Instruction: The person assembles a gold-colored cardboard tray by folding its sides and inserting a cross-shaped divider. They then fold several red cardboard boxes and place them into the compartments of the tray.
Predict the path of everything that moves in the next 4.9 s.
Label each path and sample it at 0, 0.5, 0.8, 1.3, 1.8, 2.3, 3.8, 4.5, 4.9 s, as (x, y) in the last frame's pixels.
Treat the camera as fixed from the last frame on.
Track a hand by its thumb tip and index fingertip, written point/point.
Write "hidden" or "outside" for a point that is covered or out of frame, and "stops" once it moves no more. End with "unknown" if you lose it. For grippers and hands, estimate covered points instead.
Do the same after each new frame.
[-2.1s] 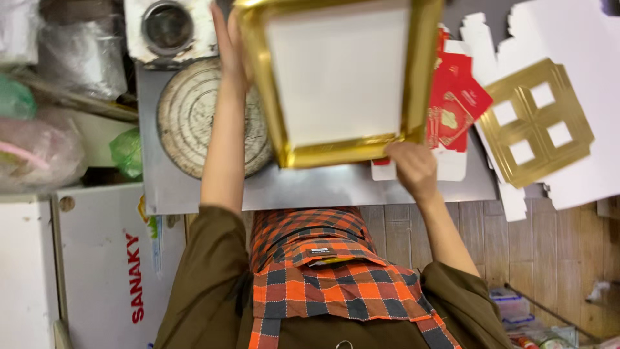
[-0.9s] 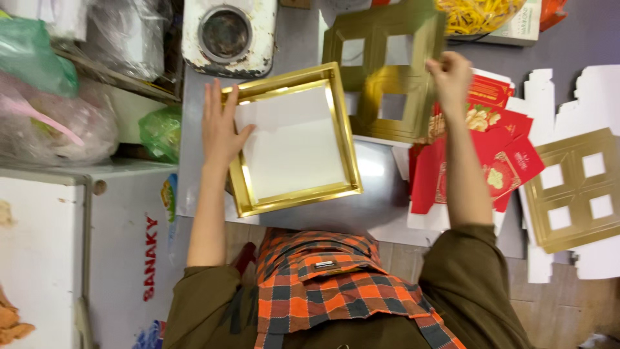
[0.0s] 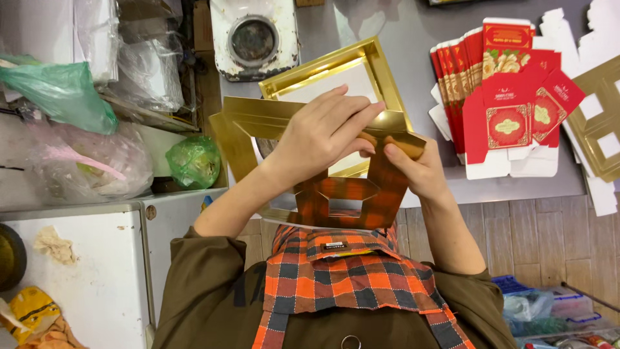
gold four-window cardboard divider: (315, 165) (315, 167) (334, 185) (358, 179) (345, 139) (324, 181) (303, 104) (284, 181) (309, 170)
left hand: (372, 150)/(381, 104) (359, 136)/(355, 98) (340, 142)/(323, 121) (334, 140)/(325, 121) (340, 82)/(310, 19) (378, 137)/(367, 104) (268, 44)/(267, 30) (356, 133)/(340, 82) (349, 130)/(339, 90)
right hand: (388, 148)/(376, 135) (400, 123)/(400, 118) (411, 124)/(415, 122) (393, 136)/(397, 128) (381, 116)/(380, 87) (393, 130)/(406, 105) (401, 108)/(411, 85) (360, 127)/(375, 91) (374, 104)/(373, 101)

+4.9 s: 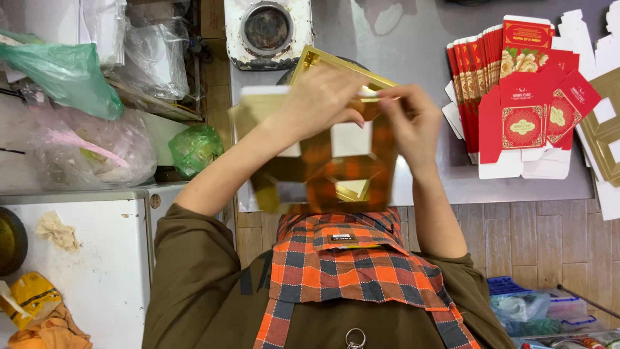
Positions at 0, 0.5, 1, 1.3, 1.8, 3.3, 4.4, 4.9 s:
gold four-window cardboard divider: (318, 160) (344, 163) (352, 137) (318, 126) (319, 163) (365, 155) (367, 127) (354, 133)
left hand: (362, 121)/(355, 80) (346, 123)/(328, 109) (327, 96)/(312, 47) (317, 43)/(297, 12) (383, 128)/(368, 101) (348, 110)/(353, 76) (327, 100)/(330, 81) (348, 71)/(339, 56)
right hand: (389, 97)/(388, 94) (417, 93)/(413, 98) (462, 83)/(454, 92) (420, 107)/(417, 113) (388, 114)/(406, 82) (460, 94)/(454, 101) (416, 93)/(488, 33) (359, 78)/(390, 59)

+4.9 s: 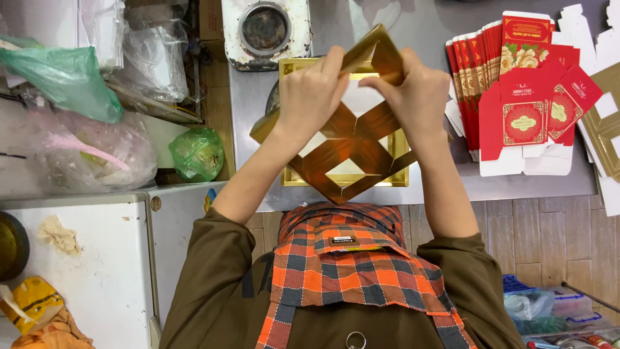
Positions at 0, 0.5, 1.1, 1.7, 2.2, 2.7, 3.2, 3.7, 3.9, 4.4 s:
gold four-window cardboard divider: (354, 134) (349, 141) (378, 146) (369, 143) (374, 148) (373, 149) (371, 143) (370, 133) (367, 126) (381, 94)
left hand: (346, 72)/(337, 57) (334, 77)/(334, 65) (337, 142)/(352, 122) (338, 119)/(337, 122) (340, 122)/(332, 132) (339, 121)/(331, 128) (338, 127)/(328, 128) (349, 131)/(357, 113) (346, 109)/(346, 109) (349, 113)/(362, 66)
right hand: (358, 78)/(389, 59) (374, 65)/(382, 61) (370, 75)/(385, 72) (396, 122)/(372, 106) (386, 126)/(382, 123) (389, 134)/(391, 127) (391, 133)/(382, 121) (394, 116)/(391, 114) (396, 112)/(387, 105) (404, 97)/(405, 95)

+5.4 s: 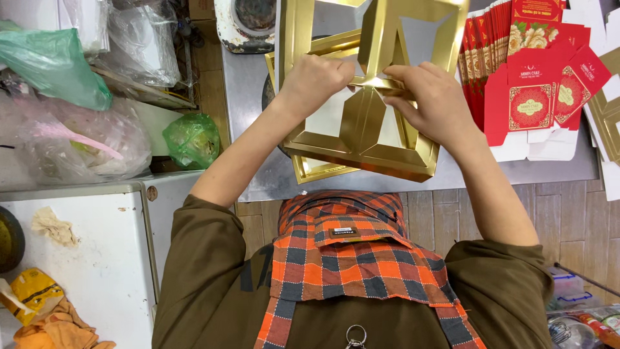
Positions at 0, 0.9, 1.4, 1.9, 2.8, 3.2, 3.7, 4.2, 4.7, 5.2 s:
gold four-window cardboard divider: (370, 82) (350, 53) (354, 52) (360, 52) (365, 56) (366, 77) (382, 92) (399, 92) (379, 107) (345, 137)
left hand: (349, 78)/(338, 77) (330, 64)/(328, 58) (337, 66)/(331, 58) (348, 67)/(337, 58) (363, 84)/(349, 64) (315, 48)/(301, 9) (312, 53)/(308, 54) (318, 62)/(315, 53) (312, 94)/(301, 70) (386, 71)/(409, 49)
right hand: (390, 100)/(394, 75) (350, 79)/(381, 57) (351, 78)/(381, 55) (359, 74)/(365, 68) (366, 84)/(375, 93) (372, 100)/(381, 109) (379, 117)/(403, 111) (464, 96)/(520, 65) (445, 76)/(452, 72) (405, 70)/(418, 50)

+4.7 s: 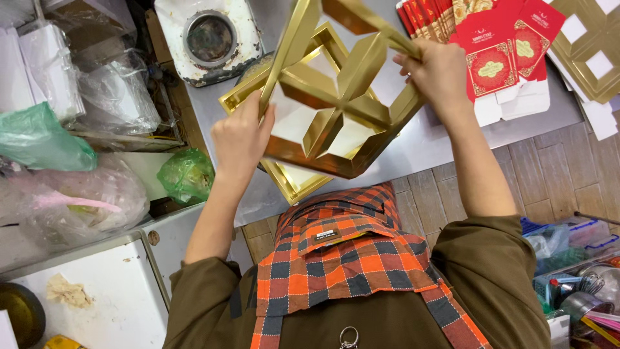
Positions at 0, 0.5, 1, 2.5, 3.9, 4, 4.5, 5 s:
gold four-window cardboard divider: (341, 101) (316, 136) (332, 120) (324, 141) (350, 123) (349, 129) (347, 148) (345, 127)
left hand: (274, 105)/(257, 86) (338, 66)/(352, 41) (294, 55)/(298, 27) (288, 91)/(277, 83) (315, 119)/(311, 120) (323, 136)/(320, 119) (307, 99)/(307, 88) (294, 81)/(283, 78)
right hand: (395, 56)/(401, 51) (355, 61)/(361, 39) (351, 36)/(359, 12) (347, 82)/(350, 75) (324, 73)/(351, 47) (323, 78)/(345, 53) (327, 102)/(336, 90) (356, 76)/(370, 21)

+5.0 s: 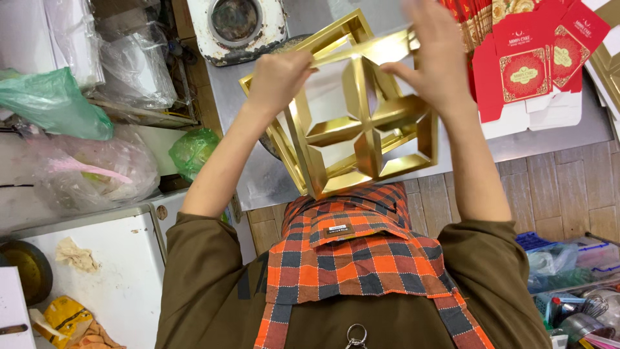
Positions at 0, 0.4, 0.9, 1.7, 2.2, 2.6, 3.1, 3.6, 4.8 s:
gold cardboard tray with white bottom: (332, 102) (332, 102) (332, 102) (332, 102) (332, 102) (332, 102) (318, 108) stops
gold four-window cardboard divider: (366, 121) (362, 114) (344, 131) (357, 80) (320, 108) (322, 131) (326, 112) (329, 116) (321, 109)
left hand: (317, 70)/(306, 66) (311, 80)/(309, 47) (320, 47)/(317, 53) (291, 65)/(257, 31) (244, 97)/(226, 69) (250, 103)/(250, 101) (254, 77)/(249, 81) (268, 73)/(255, 71) (298, 179)/(309, 142)
right hand: (383, 69)/(406, 11) (409, 38)/(410, 40) (376, 53)/(381, 49) (344, 40)/(361, 43) (347, 102)/(355, 57) (390, 189)/(372, 110) (382, 162)/(384, 114) (381, 176)/(386, 131) (368, 162)/(384, 128)

